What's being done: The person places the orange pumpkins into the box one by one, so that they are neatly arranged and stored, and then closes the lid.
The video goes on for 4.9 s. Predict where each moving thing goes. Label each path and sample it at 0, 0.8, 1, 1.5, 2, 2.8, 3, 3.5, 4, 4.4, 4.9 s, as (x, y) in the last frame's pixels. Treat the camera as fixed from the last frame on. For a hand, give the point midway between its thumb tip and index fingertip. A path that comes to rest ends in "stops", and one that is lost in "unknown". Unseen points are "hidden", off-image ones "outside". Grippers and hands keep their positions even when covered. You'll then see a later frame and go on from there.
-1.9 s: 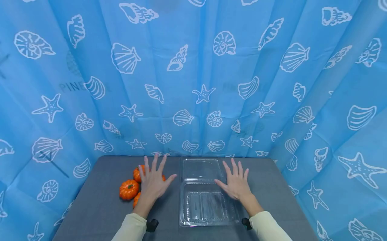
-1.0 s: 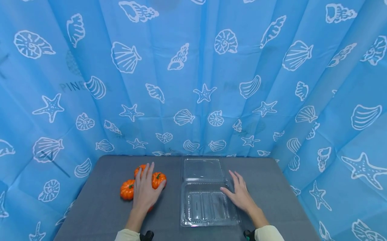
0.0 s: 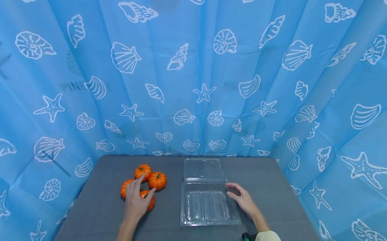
small orange pumpkin: (146, 200) (146, 200) (147, 199) (149, 199) (149, 194) (160, 188) (164, 185) (175, 182) (188, 178) (195, 180) (208, 186)
left hand: (154, 182) (148, 191) (150, 192) (152, 195) (153, 190) (162, 182) (166, 180) (179, 179) (192, 177) (200, 180) (214, 186)

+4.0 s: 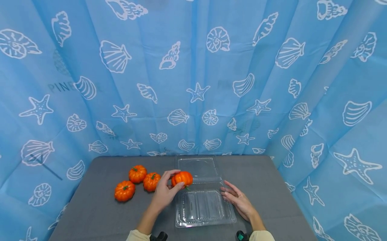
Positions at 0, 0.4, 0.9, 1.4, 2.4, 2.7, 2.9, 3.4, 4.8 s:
small orange pumpkin: (182, 179) (189, 181) (204, 187) (209, 196) (213, 207) (216, 209) stops
left hand: (187, 177) (195, 180) (209, 185) (214, 194) (217, 204) (218, 204) (218, 205) (218, 204) (208, 180)

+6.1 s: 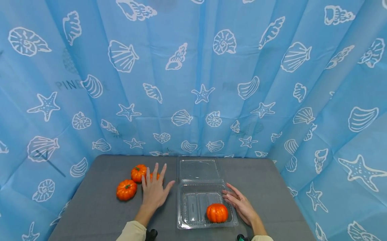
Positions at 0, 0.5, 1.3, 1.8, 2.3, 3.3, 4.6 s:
small orange pumpkin: (154, 180) (154, 180) (157, 181) (160, 183) (161, 179) (175, 171) (207, 179)
left hand: (173, 173) (165, 172) (164, 177) (168, 181) (170, 177) (179, 166) (211, 179)

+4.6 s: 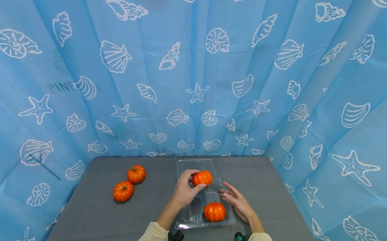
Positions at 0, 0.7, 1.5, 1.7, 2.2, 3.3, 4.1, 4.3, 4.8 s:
small orange pumpkin: (203, 179) (208, 190) (211, 191) stops
left hand: (207, 179) (214, 189) (215, 190) (215, 190) (218, 190) (216, 178) (197, 173) (191, 172) unknown

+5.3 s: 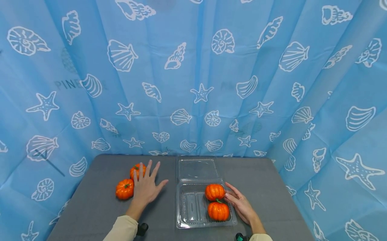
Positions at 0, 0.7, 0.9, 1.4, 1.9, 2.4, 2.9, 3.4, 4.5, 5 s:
small orange pumpkin: (125, 189) (125, 189) (125, 189) (125, 189) (126, 187) (127, 180) (134, 177) (141, 178) (166, 177) (182, 185)
left hand: (167, 172) (149, 173) (143, 174) (133, 179) (132, 182) (135, 175) (141, 174) (144, 169) (171, 172) (185, 183)

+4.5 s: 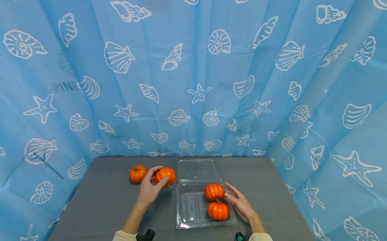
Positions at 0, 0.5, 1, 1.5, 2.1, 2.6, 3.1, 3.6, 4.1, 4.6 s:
small orange pumpkin: (165, 177) (181, 186) (189, 195) (192, 202) (194, 208) (193, 212) stops
left hand: (169, 172) (183, 184) (192, 195) (195, 203) (198, 210) (199, 212) (198, 200) (190, 182) (179, 176) (162, 171)

